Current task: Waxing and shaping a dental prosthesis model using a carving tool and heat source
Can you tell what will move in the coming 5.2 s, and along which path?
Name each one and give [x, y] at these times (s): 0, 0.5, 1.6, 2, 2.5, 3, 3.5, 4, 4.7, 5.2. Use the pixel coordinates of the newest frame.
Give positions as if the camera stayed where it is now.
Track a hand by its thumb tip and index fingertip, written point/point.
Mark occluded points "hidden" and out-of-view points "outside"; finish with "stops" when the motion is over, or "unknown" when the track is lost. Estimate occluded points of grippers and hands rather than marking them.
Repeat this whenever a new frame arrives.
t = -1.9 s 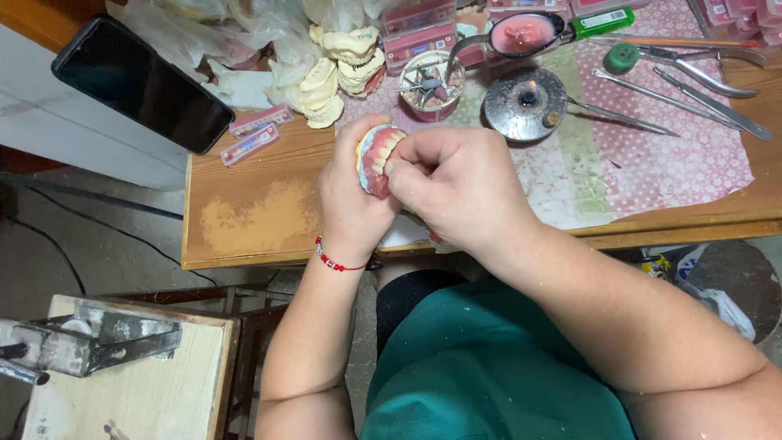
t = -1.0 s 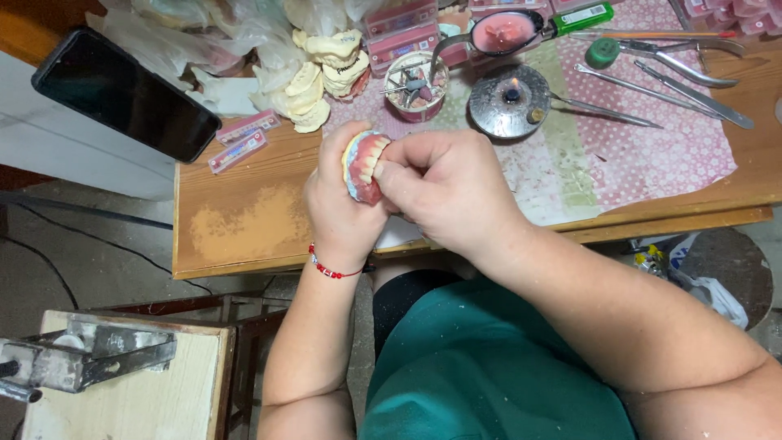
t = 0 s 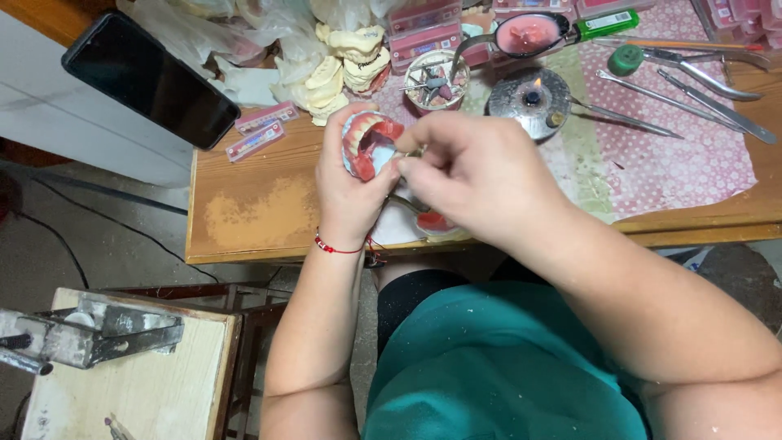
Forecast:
dental articulator with wax denture models: [384, 169] [367, 159] [410, 171] [409, 171] [394, 170] [341, 166] [320, 173] [280, 185] [206, 201] [285, 178]
left hand: [404, 158]/[371, 111] [395, 159]/[371, 113] [398, 161]/[378, 116] [397, 160]/[378, 115] [385, 151]/[345, 112] [333, 140]/[280, 112] [310, 146]/[252, 117] [264, 158]/[202, 136] [187, 168]/[103, 150] [269, 156]/[205, 101]
right hand: [406, 168]/[402, 161] [381, 160]/[374, 169] outside outside outside/[665, 16] [587, 52]/[609, 51] [592, 55]/[612, 50] [564, 12]/[545, 11] [379, 256]/[405, 163] [377, 307]/[388, 293]

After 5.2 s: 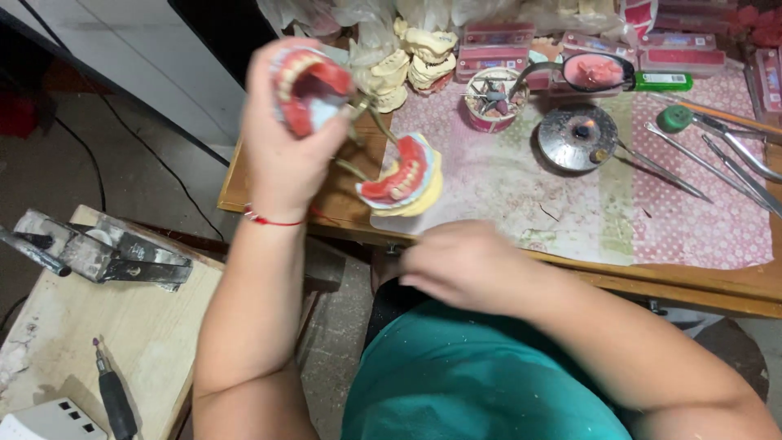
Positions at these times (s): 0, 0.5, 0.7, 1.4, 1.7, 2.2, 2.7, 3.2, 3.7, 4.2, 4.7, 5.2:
dental articulator with wax denture models: [357, 137] [447, 156] stops
left hand: [347, 113]/[312, 47] [451, 140]/[437, 92] [448, 143]/[427, 90] [434, 189]/[439, 184] [437, 188]/[442, 186] [433, 193]/[437, 192] [434, 191]/[439, 188] [437, 191]/[441, 191] [431, 196]/[435, 196] [435, 192]/[444, 181] [440, 189]/[445, 181] [451, 193]/[449, 176]
right hand: [403, 281]/[416, 272] [455, 235]/[473, 156] [447, 239]/[469, 153] stops

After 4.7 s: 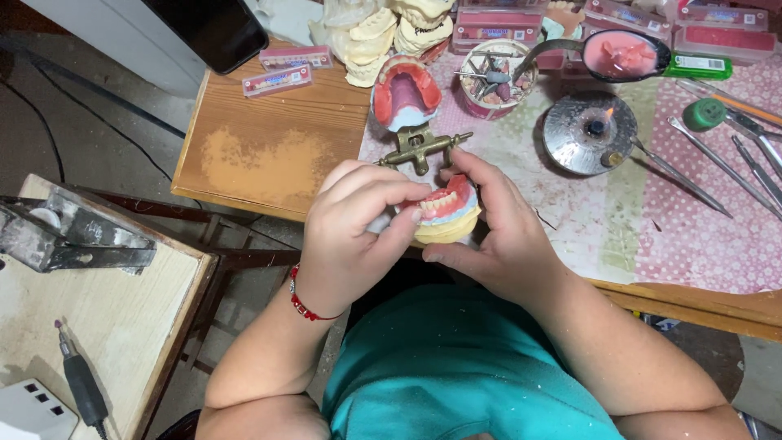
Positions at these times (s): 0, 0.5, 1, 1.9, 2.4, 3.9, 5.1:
translucent plastic alcohol torch bottle: hidden hidden hidden hidden hidden [524, 251] outside
left hand: [418, 202]/[424, 193] [431, 206]/[430, 185] [424, 212]/[421, 178] [426, 211]/[415, 174] [367, 175]/[358, 150] [412, 131]/[402, 68] [414, 116]/[413, 59]
right hand: [428, 255]/[459, 156] [428, 255]/[461, 155] [432, 254]/[461, 156] [431, 255]/[462, 154] [462, 261]/[494, 159] [493, 278]/[541, 222] outside

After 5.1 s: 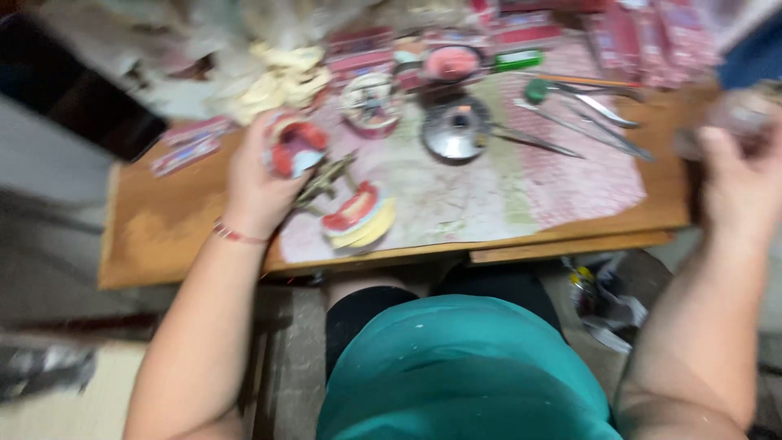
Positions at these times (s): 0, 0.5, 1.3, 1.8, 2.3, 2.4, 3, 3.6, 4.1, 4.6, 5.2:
dental articulator with wax denture models: [328, 181] [331, 182] [340, 206] [342, 207] [339, 204] [339, 203] [341, 206] [337, 206] [343, 208] [360, 193] [372, 188]
metal wax carving tool: [536, 142] [536, 142] [536, 142] [536, 142] [536, 142] [536, 142] [536, 142] [536, 142] [525, 146] [535, 147] [520, 152]
translucent plastic alcohol torch bottle: [739, 120] hidden hidden hidden hidden hidden hidden hidden hidden hidden [697, 133]
left hand: [316, 160]/[298, 115] [327, 165]/[316, 124] [327, 175]/[331, 156] [321, 172]/[331, 152] [293, 208]/[308, 163] [301, 214]/[311, 165] [262, 201]/[265, 170] [291, 197]/[314, 136] [340, 199]/[335, 152] [348, 194]/[347, 145] [365, 168]/[343, 117]
right hand: [702, 129]/[739, 103] [377, 261]/[380, 169] [359, 254]/[359, 169] [355, 255]/[360, 173] [359, 251]/[362, 173] [358, 249]/[362, 173] [363, 256]/[371, 168] [543, 154]/[549, 144] [555, 160]/[548, 160] [531, 167]/[546, 135] [528, 120]/[505, 152]

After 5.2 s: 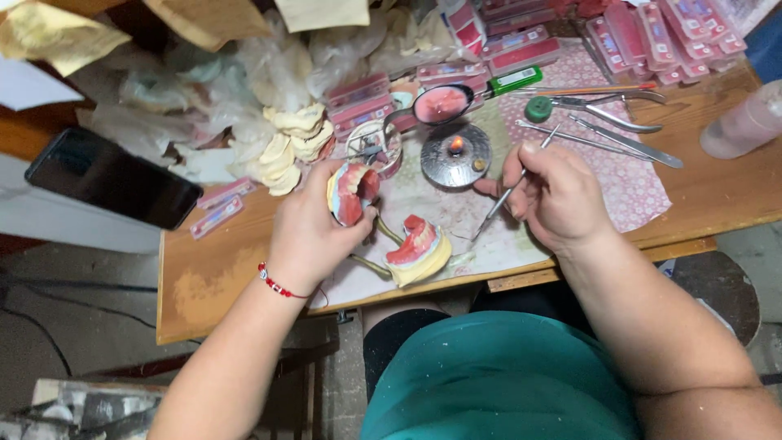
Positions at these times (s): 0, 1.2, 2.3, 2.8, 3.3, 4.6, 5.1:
dental articulator with wax denture models: [381, 229] [429, 225] stops
metal wax carving tool: [514, 186] [500, 117] [499, 95] [486, 98] [505, 114] [431, 161] [437, 171]
left hand: [372, 211]/[347, 165] [428, 215]/[407, 161] [416, 218]/[412, 165] stops
right hand: [524, 148]/[506, 181] [533, 122]/[511, 118] [535, 99]/[520, 101] [535, 103]/[516, 103] [543, 116]/[521, 117] [505, 186]/[490, 183] [506, 196]/[494, 192]

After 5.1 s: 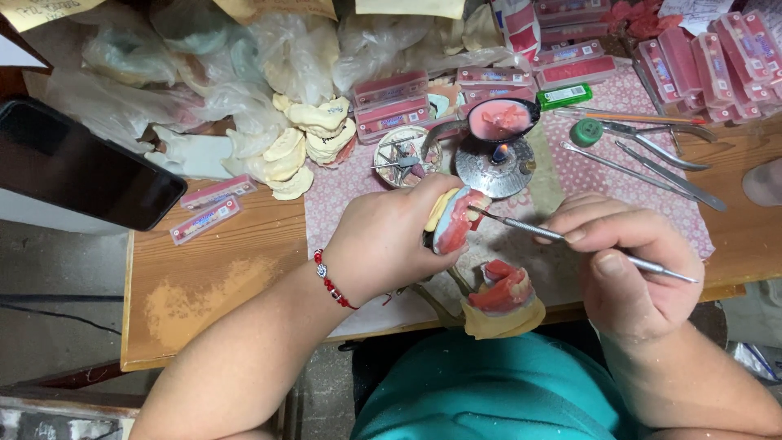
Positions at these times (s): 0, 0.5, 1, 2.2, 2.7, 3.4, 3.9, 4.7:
metal wax carving tool: [583, 244] [595, 140] [585, 139] [578, 212] [584, 219] [572, 232] [570, 247] [579, 245]
right hand: [602, 254]/[578, 243] [625, 128]/[591, 128] [619, 130]/[584, 128] [611, 208]/[580, 205] [617, 222]/[586, 214] [593, 244]/[561, 230] [589, 259]/[553, 238] [604, 257]/[574, 242]

